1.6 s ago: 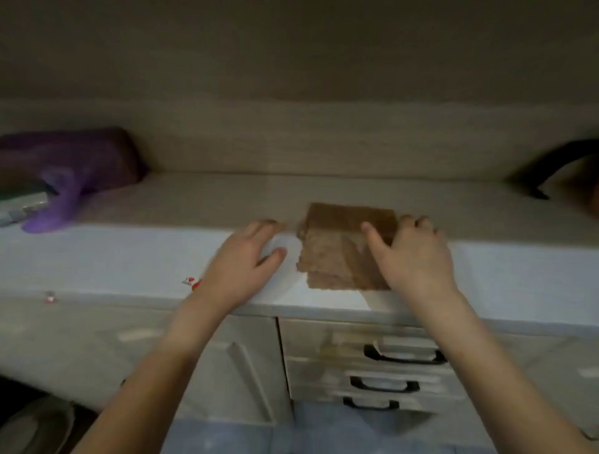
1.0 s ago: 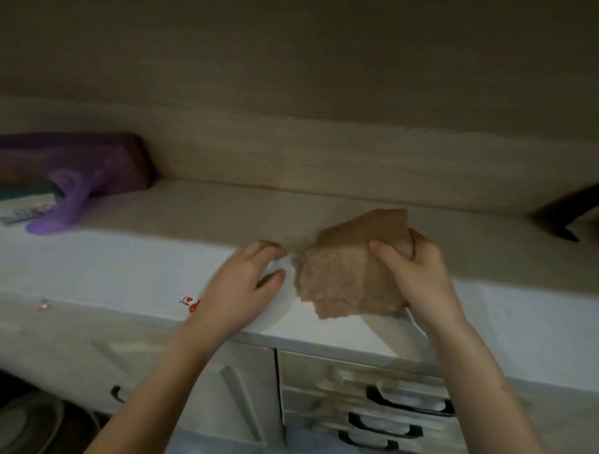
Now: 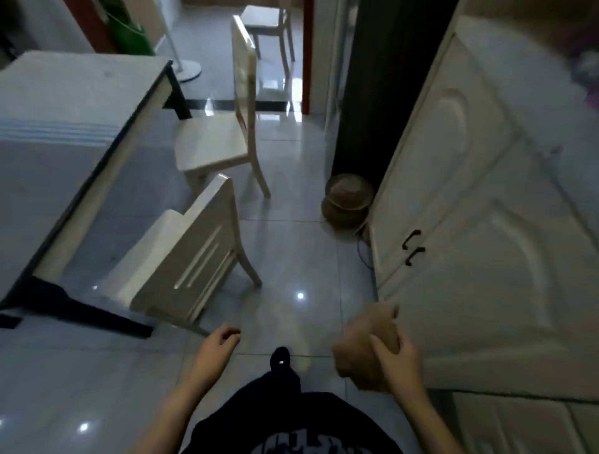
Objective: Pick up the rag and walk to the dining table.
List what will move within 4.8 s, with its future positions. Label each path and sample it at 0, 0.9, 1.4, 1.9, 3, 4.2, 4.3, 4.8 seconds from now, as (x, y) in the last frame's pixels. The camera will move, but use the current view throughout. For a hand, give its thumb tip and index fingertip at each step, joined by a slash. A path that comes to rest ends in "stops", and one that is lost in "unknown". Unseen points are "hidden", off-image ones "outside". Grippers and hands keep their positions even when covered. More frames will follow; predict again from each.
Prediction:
brown cloth rag: (366, 347) (369, 180) (325, 111) (316, 67) (297, 15) outside outside outside
left hand: (242, 339)/(245, 339) (276, 165)/(280, 169) (253, 127)/(253, 130) (271, 46)/(276, 50) (253, 24)/(256, 22) (197, 11)/(197, 7) (185, 9)/(186, 5) outside
right hand: (370, 338)/(378, 327) (375, 173)/(377, 173) (327, 103)/(329, 102) (319, 62)/(321, 62) (300, 12)/(301, 12) outside outside outside

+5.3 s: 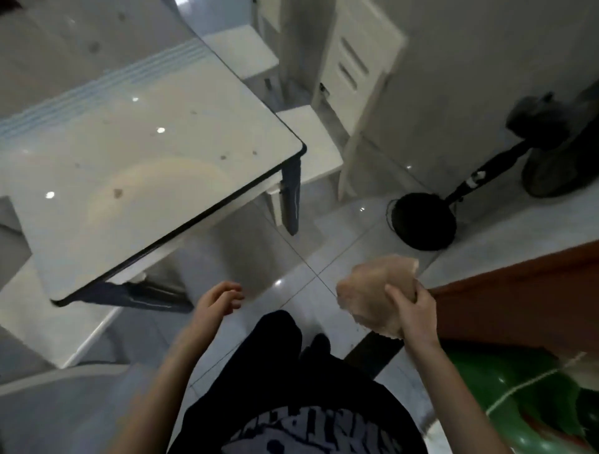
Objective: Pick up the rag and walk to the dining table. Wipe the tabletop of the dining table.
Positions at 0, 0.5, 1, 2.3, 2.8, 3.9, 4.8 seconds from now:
brown cloth rag: (376, 294) (314, 192) (250, 91) (243, 157) (158, 89) (174, 112) (206, 78)
left hand: (236, 292)/(246, 291) (211, 225)/(219, 226) (185, 162)/(187, 158) (189, 177)/(177, 168) stops
right hand: (386, 283)/(393, 275) (318, 181)/(320, 178) (262, 104)/(254, 98) (246, 179)/(224, 174) (140, 95)/(141, 85) (175, 129)/(161, 125) (191, 81)/(191, 75)

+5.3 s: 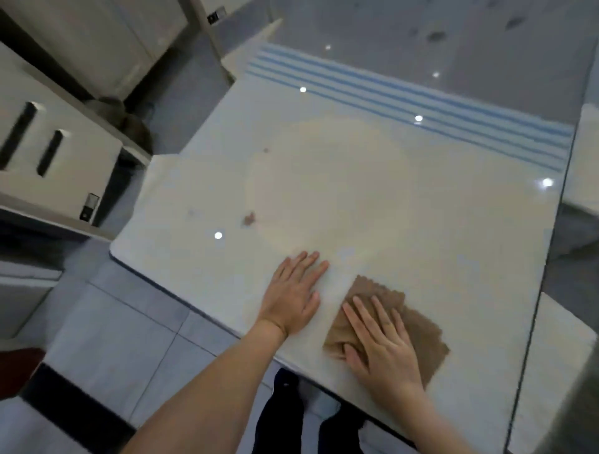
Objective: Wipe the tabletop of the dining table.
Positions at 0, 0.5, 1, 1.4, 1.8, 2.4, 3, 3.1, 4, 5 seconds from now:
brown cloth rag: (387, 333) (299, 277) (299, 151) (392, 193) (222, 189) (159, 215) (189, 173) (171, 205) (294, 157) (347, 175)
left hand: (316, 293)/(324, 265) (232, 275)/(237, 251) (233, 276)/(238, 249) (232, 277)/(239, 250) (233, 278)/(238, 249) (234, 284)/(240, 268) (231, 280)/(239, 255) (232, 280)/(238, 253) (233, 280)/(240, 250) (232, 274)/(238, 250)
right hand: (347, 348)/(349, 309) (271, 303)/(261, 268) (272, 151)/(284, 132) (365, 187)/(381, 170) (199, 208)/(193, 186) (136, 236)/(128, 215) (161, 188)/(158, 171) (151, 232)/(139, 217) (282, 183)/(267, 168) (320, 177)/(327, 158)

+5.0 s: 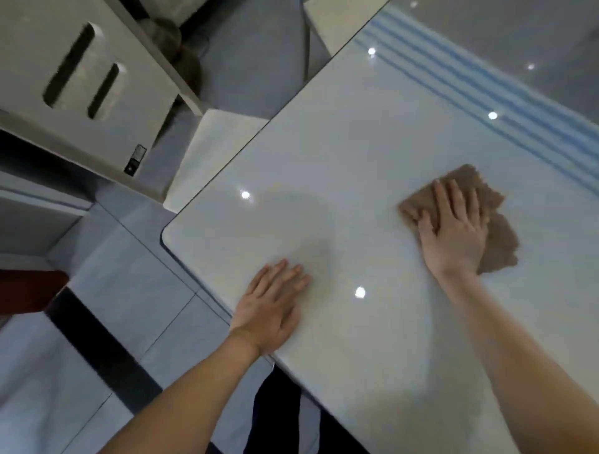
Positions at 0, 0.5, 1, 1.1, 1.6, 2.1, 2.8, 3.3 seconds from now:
brown cloth rag: (461, 221) (408, 351) (372, 367) (423, 363) (486, 232) outside outside outside
left hand: (296, 304)/(306, 275) (294, 307)/(302, 271) (294, 307)/(302, 271) (295, 306)/(302, 272) (296, 305)/(299, 270) (297, 307)/(300, 270) outside/(342, 429) outside
right hand: (425, 214)/(437, 188) (366, 361)/(365, 321) (333, 385)/(326, 345) (389, 383)/(377, 342) (448, 223)/(464, 199) outside/(507, 441) outside outside

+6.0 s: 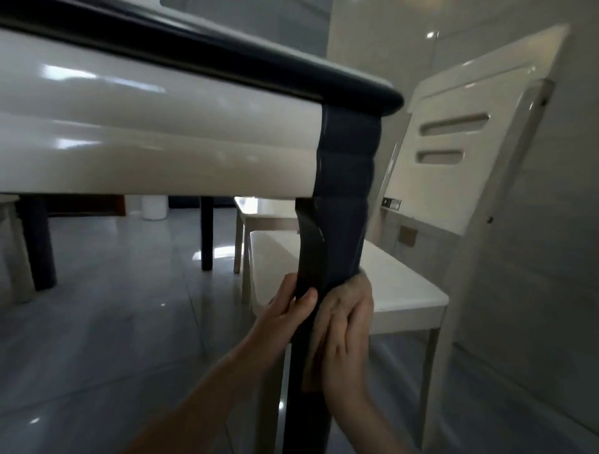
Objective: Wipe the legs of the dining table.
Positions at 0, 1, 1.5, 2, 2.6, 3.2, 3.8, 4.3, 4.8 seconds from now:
brown cloth rag: (332, 323) (371, 187) (362, 216) (353, 246) (319, 433) outside (464, 237) hidden hidden
left hand: (316, 291)/(317, 287) (319, 289)/(318, 282) (312, 290)/(316, 288) (317, 293)/(317, 288) (311, 285)/(315, 282) (311, 291)/(314, 290) (293, 241)/(311, 225) unknown
right hand: (348, 293)/(352, 274) (347, 179)/(380, 150) unknown

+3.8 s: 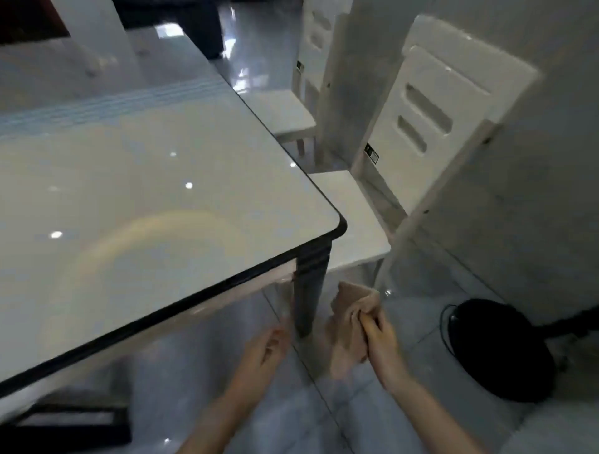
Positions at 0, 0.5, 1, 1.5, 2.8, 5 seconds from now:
brown cloth rag: (351, 326) outside hidden hidden hidden outside
right hand: (360, 316)/(352, 311) outside unknown

